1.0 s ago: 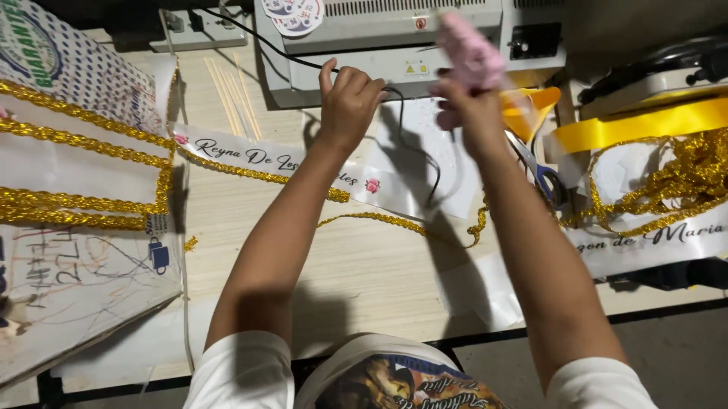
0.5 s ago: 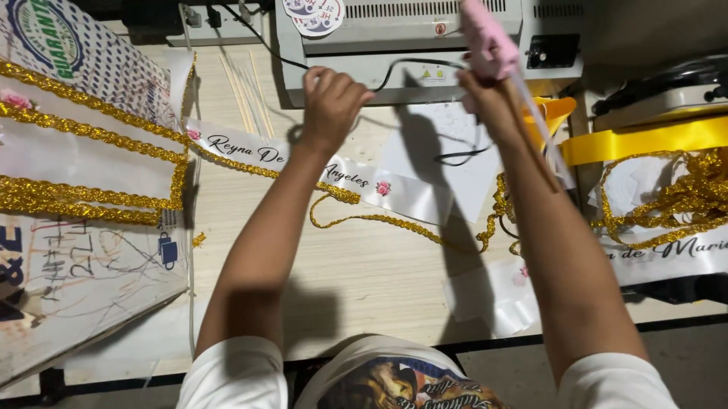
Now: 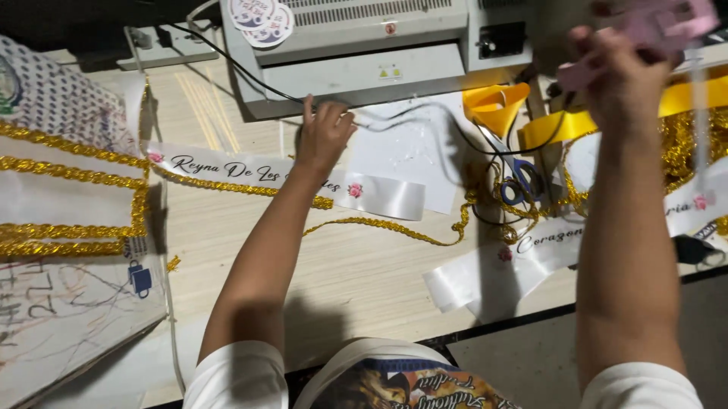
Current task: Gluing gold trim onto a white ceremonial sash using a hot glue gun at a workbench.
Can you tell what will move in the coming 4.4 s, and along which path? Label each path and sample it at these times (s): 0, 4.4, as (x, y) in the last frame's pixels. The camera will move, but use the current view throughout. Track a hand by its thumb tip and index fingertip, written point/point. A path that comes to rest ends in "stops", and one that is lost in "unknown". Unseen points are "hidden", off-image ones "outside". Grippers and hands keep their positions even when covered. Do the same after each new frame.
pink hot glue gun: (651, 28) outside
black power cord: (392, 117) (355, 134)
right hand: (601, 37)/(614, 20) (678, 128)/(704, 107)

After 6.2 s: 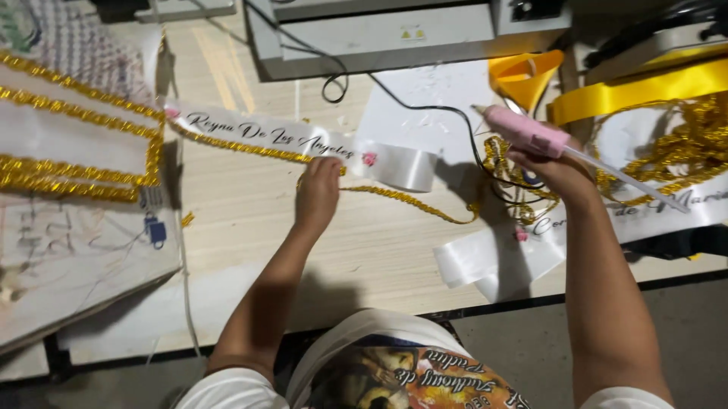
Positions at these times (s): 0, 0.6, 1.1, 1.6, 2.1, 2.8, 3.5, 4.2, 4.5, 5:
pink hot glue gun: (527, 133) (405, 154) (494, 144) (473, 108) (385, 150) (376, 151) (414, 145) (389, 149) (380, 150) (378, 145)
gold braided trim: (339, 170) (301, 178) (312, 173) (323, 170) (329, 170) (336, 171) (331, 167) (341, 175) (342, 169) (341, 166)
left hand: (341, 167)/(339, 163) (337, 179)/(328, 172) (336, 172)/(331, 168) (343, 178)/(333, 167) (339, 171)/(335, 169) (343, 170)/(337, 169) (424, 143)/(419, 120) (345, 165)/(333, 164) stops
right hand: (511, 155)/(520, 127) (414, 174)/(412, 165) (490, 159)/(494, 144) (472, 130)/(472, 116) (391, 165)/(391, 152) (383, 164)/(391, 151) (403, 164)/(405, 160) (394, 161)/(399, 154) (387, 164)/(392, 156) (384, 160)/(391, 152)

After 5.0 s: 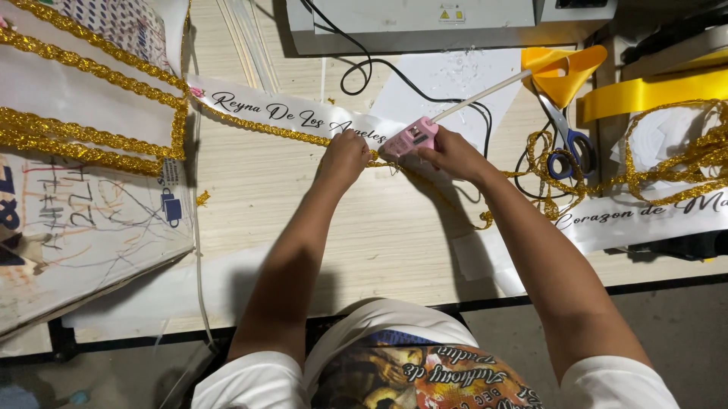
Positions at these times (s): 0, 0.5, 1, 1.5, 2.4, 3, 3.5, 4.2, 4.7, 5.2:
pink hot glue gun: (411, 137) (408, 140) (410, 142) (424, 144) (452, 153) (463, 155) (471, 158) (516, 147) (526, 97) (527, 99)
left hand: (370, 157)/(363, 156) (369, 156)/(363, 156) (369, 156)/(363, 157) (368, 155)/(364, 154) (367, 157)/(363, 154) (367, 157)/(363, 155) (366, 157)/(363, 155) (367, 166)/(362, 156) (369, 169)/(363, 160) (348, 166)/(335, 150)
right hand: (417, 153)/(422, 145) (414, 154)/(423, 145) (416, 156)/(424, 145) (431, 158)/(438, 148) (457, 165)/(463, 161) (468, 168)/(473, 159) (474, 171)/(479, 160) (520, 162)/(517, 153) (518, 115)/(524, 107) (397, 199)/(397, 189)

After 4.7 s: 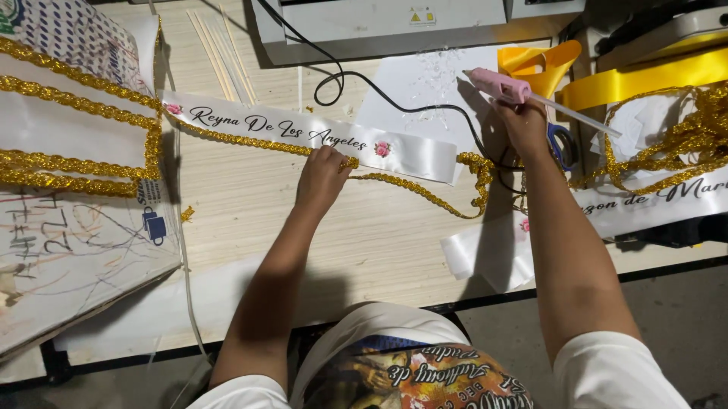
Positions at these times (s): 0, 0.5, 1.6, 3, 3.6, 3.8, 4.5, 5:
gold braided trim: (351, 162) (344, 163) (367, 171) (382, 171) (385, 169) stops
left hand: (349, 170)/(343, 161) (327, 168)/(313, 153) (358, 186)/(355, 184) (358, 183)/(364, 163) (375, 189)/(378, 164) (376, 188)/(379, 163) (379, 192)/(384, 163) (379, 193)/(383, 163)
right hand: (496, 106)/(502, 98) (379, 198)/(378, 189) (374, 180)/(364, 195) (419, 179)/(422, 185) (426, 178)/(432, 182) (426, 180)/(431, 182) (431, 172)/(438, 176) (430, 171)/(439, 175)

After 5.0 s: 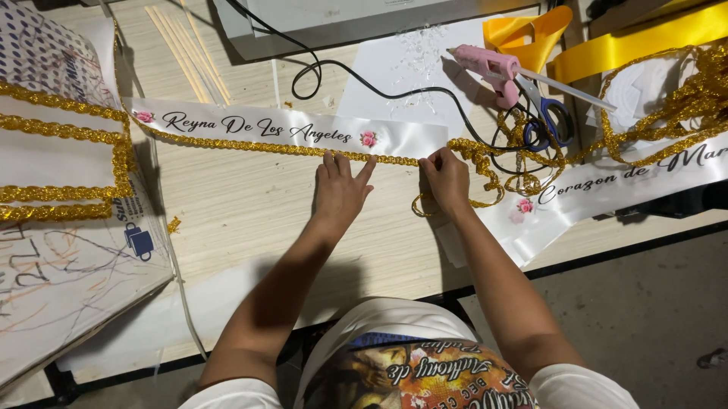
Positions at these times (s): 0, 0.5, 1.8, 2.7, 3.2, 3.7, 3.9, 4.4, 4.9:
left hand: (370, 186)/(372, 156) (371, 186)/(369, 154) (371, 187)/(365, 155) (358, 180)/(351, 153) (364, 182)/(362, 155) stops
right hand: (422, 160)/(432, 163) (432, 162)/(441, 164) (396, 184)/(397, 169) (425, 181)/(423, 166) (391, 179)/(395, 169) (411, 183)/(409, 160) (422, 184)/(420, 160) (405, 177)/(407, 172) (393, 182)/(399, 178)

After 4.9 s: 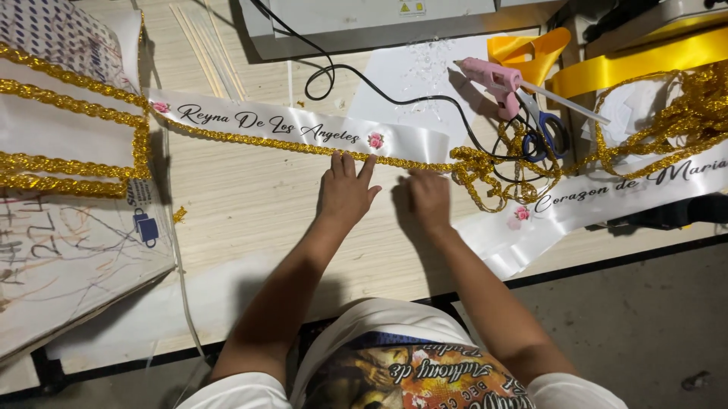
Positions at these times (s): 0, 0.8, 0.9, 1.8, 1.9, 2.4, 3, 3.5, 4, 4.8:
white 'Reyna De Los Angeles' sash: (300, 127) (300, 127) (300, 127) (274, 127) (258, 108) (269, 112) (278, 110) stops
gold braided trim: (383, 160) (385, 162) (386, 162) (373, 161) (368, 156) (356, 145) (392, 152) (399, 154) (396, 153) (406, 183)
left hand: (378, 188)/(372, 156) (376, 183)/(367, 156) (370, 176)/(359, 154) (179, 100)/(186, 108) (149, 82)/(160, 95) (166, 122)/(183, 122) (379, 166)/(386, 152) (380, 164)/(389, 150) (396, 149)/(385, 153) (392, 159)/(388, 152)
right hand: (400, 184)/(406, 180) (418, 190)/(422, 187) (420, 189)/(423, 180) (458, 176)/(459, 175) (458, 172)/(460, 172) (440, 162)/(440, 165) (430, 161)/(430, 151) (442, 170)/(450, 156) (403, 179)/(401, 179) (444, 178)/(436, 178)

